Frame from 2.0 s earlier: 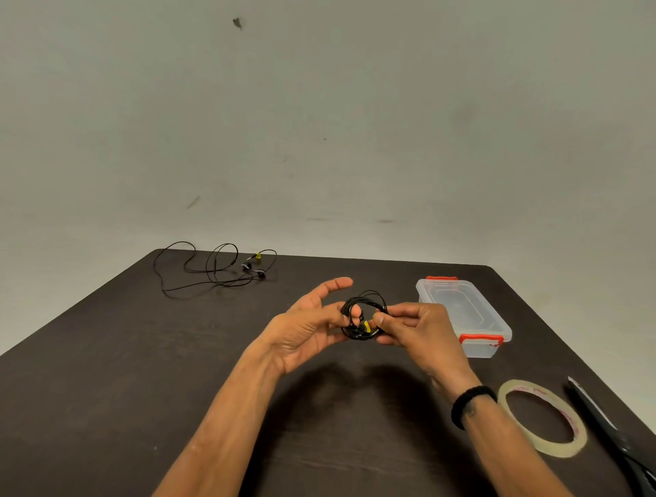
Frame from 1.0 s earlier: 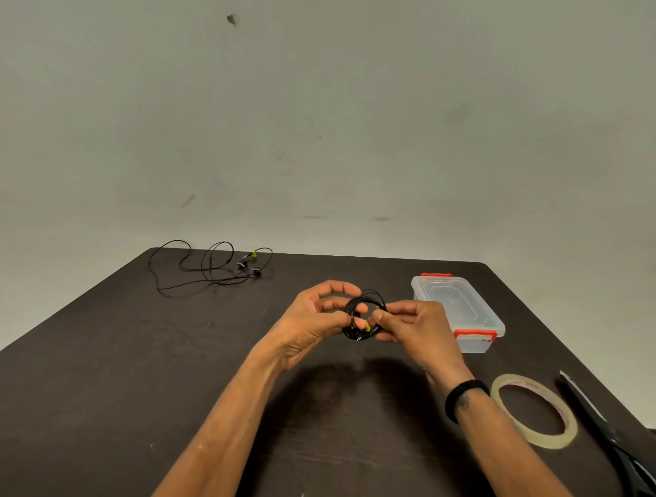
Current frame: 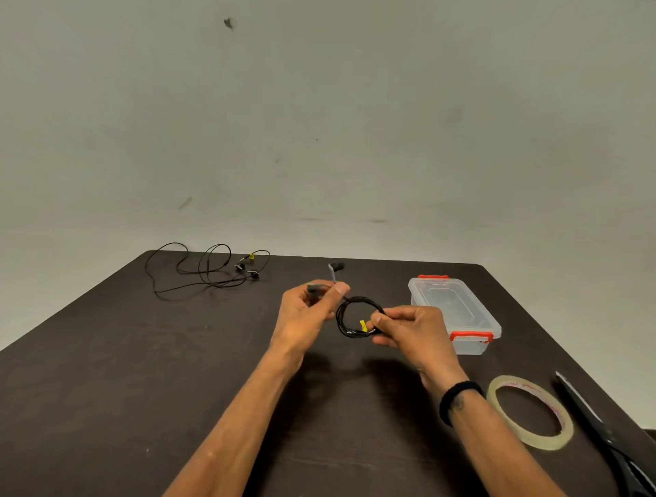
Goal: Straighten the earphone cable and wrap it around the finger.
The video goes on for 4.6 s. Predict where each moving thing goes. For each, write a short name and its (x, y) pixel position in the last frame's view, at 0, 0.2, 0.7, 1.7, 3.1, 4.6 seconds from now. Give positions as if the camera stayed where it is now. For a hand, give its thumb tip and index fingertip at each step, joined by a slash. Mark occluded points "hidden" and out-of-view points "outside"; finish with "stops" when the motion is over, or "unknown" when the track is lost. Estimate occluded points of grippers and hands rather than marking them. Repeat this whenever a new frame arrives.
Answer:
black earphones with yellow tag: (359, 316) (365, 305) (357, 304) (360, 303) (358, 306) (370, 301)
left hand: (344, 286)/(344, 291) (332, 287)/(331, 285) (329, 304)/(328, 296) (337, 309)/(349, 303) (341, 310)/(347, 304) (338, 305)/(340, 297)
right hand: (375, 316)/(374, 316) (383, 305)/(382, 306) (376, 305)/(372, 306) (377, 302)/(376, 303) (372, 310)/(372, 309) (390, 300)/(390, 299)

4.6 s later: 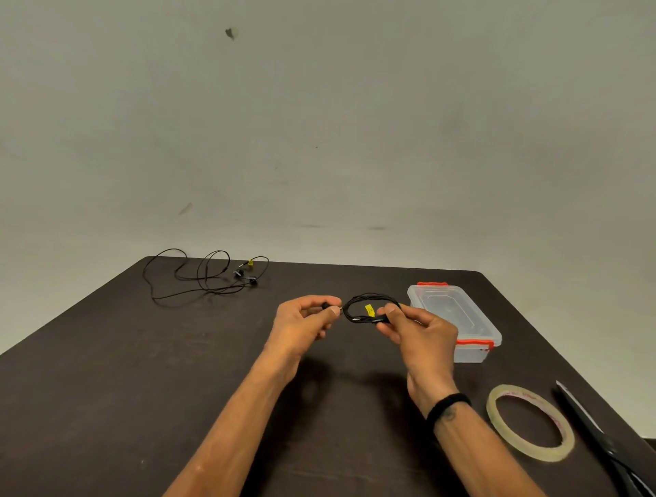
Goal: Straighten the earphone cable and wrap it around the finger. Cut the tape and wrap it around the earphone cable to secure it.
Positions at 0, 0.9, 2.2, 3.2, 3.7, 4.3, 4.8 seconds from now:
black earphones with yellow tag: (369, 308) (326, 397) stops
black scissors: (606, 447) (606, 447) (606, 447) (606, 447) outside (621, 446) (555, 416)
left hand: (336, 312)/(339, 304) (324, 369)/(317, 371) (509, 424)/(496, 405) (447, 401)/(449, 411) (455, 409)/(452, 401) (450, 403)/(451, 402) (450, 404)/(451, 397)
right hand: (389, 308)/(389, 306) (347, 384)/(360, 407) (529, 449)/(515, 419) (576, 456)/(552, 427) outside outside (628, 473)/(592, 407)

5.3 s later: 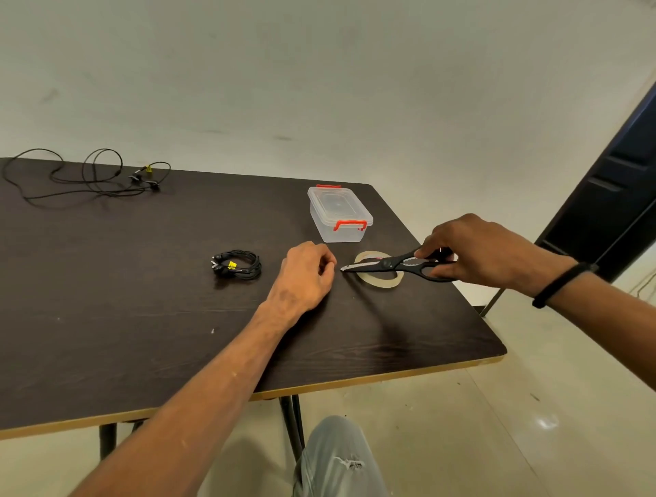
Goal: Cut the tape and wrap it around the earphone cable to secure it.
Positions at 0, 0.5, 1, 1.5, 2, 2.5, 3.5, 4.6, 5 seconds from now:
black earphones with yellow tag: (237, 264) (237, 264) (237, 264) (237, 264) (237, 266) (235, 267) (249, 249) (252, 229) (254, 226)
black scissors: (400, 263) (388, 297) (393, 300) (398, 302) stops
small piece of clear tape: (337, 268) (324, 258) (325, 269) (316, 265) (259, 225) (254, 231) (257, 221) (265, 207) (265, 208)
left hand: (330, 261)/(333, 262) (316, 254)/(326, 251) (315, 271)/(334, 259) (307, 277)/(312, 263) (248, 249)/(242, 240) (246, 251)/(241, 250) (242, 235)/(247, 231) (254, 211)/(259, 204) (254, 206)/(256, 200)
right hand: (425, 267)/(415, 252) (417, 315)/(402, 299) (329, 269)/(318, 276) (317, 270)/(312, 266) (262, 232)/(261, 229) (256, 236)/(256, 232) (267, 227)/(265, 221) (271, 201)/(266, 207) (262, 215)/(265, 204)

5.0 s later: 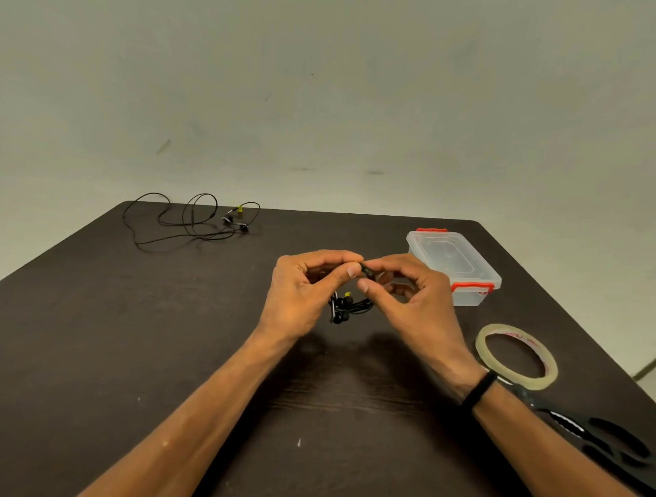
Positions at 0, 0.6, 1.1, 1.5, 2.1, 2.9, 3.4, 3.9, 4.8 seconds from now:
black earphones with yellow tag: (353, 294) (361, 288) (360, 292) (360, 292) (360, 300) (361, 299) (363, 302) (359, 300) (361, 279)
small piece of clear tape: (367, 270) (373, 263) (376, 266) (370, 269) (373, 278) (370, 275) (373, 277) (367, 273) (368, 255)
left hand: (354, 268)/(356, 259) (356, 266)/(359, 256) (355, 270)/(358, 259) (356, 270)/(359, 258) (359, 274)/(362, 263) (358, 273)/(361, 264) (362, 277)/(367, 267) (354, 273)/(358, 266) (336, 256)/(345, 257)
right hand: (362, 279)/(366, 264) (370, 276)/(384, 267) (368, 271)/(385, 270) (367, 277)/(371, 259) (361, 297)/(368, 293) (366, 283)/(372, 274) (374, 291)/(374, 279) (365, 286)/(369, 268) (380, 280)/(384, 268)

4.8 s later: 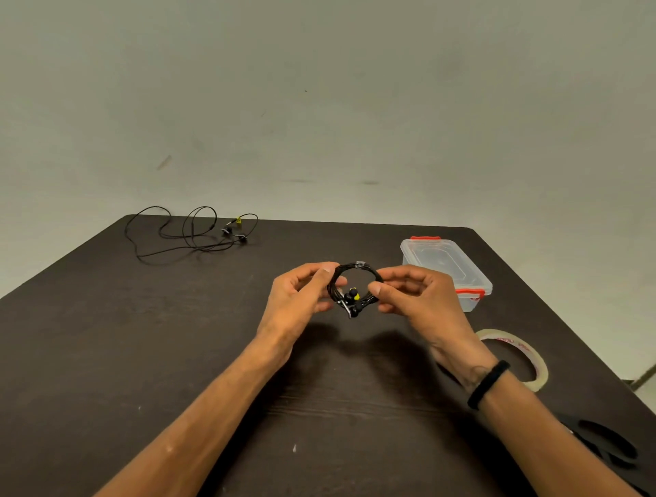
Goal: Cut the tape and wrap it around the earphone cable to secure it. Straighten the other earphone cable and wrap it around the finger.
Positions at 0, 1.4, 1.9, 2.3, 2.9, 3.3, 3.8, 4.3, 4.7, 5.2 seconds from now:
black earphones with yellow tag: (355, 288) (65, 396) (59, 413) stops
black earphones with yellow tag: (192, 233) (192, 233) (192, 233) (192, 233) (188, 230) (203, 244) (219, 262) (199, 256) (206, 259) (206, 262)
small piece of clear tape: (361, 264) (95, 363) (85, 382) stops
left hand: (330, 266)/(339, 267) (20, 384)/(32, 398) (27, 365)/(41, 353) (179, 278)/(186, 273) (206, 260)/(198, 250) (213, 262)/(212, 257) (290, 251)/(291, 277) (259, 236)/(256, 236) (313, 253)/(286, 286) (302, 250)/(281, 274)
right hand: (374, 289)/(377, 277) (112, 378)/(124, 378) (134, 344)/(141, 355) (231, 282)/(231, 284) (253, 243)/(242, 226) (270, 279)/(267, 275) (301, 260)/(301, 267) (324, 248)/(317, 289) (322, 268)/(318, 292) (299, 276)/(326, 237)

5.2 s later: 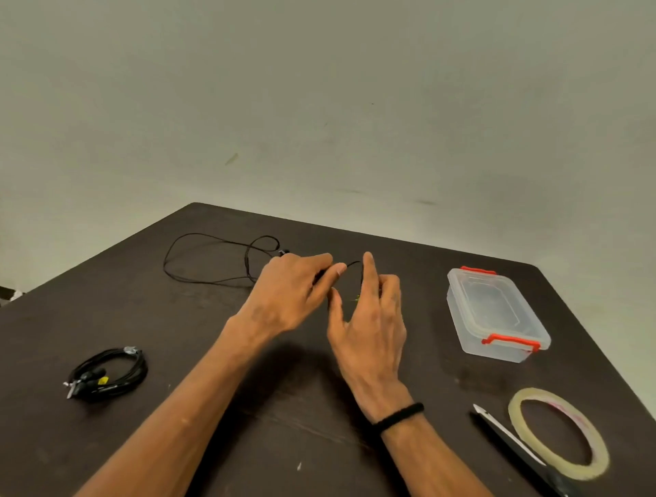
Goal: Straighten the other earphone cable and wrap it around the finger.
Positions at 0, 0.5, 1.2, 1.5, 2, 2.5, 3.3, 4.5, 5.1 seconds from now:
black earphones with yellow tag: (249, 261) (247, 262) (300, 253) (311, 279) (329, 270) (328, 279) (336, 284) (317, 274) (316, 233)
left hand: (341, 265)/(316, 286) (336, 265)/(317, 284) (257, 231)/(239, 268) (290, 240)/(266, 278) (288, 236)/(261, 275) (322, 254)/(291, 287) (322, 252)/(290, 289) (321, 276)/(318, 257) (295, 209)/(286, 216)
right hand: (334, 290)/(368, 255) (355, 284)/(353, 275) (395, 279)/(386, 281) (372, 297)/(378, 262) (368, 279)/(356, 283) (345, 287)/(332, 289) (315, 302)/(314, 286) (349, 279)/(343, 282) (362, 265)/(369, 296)

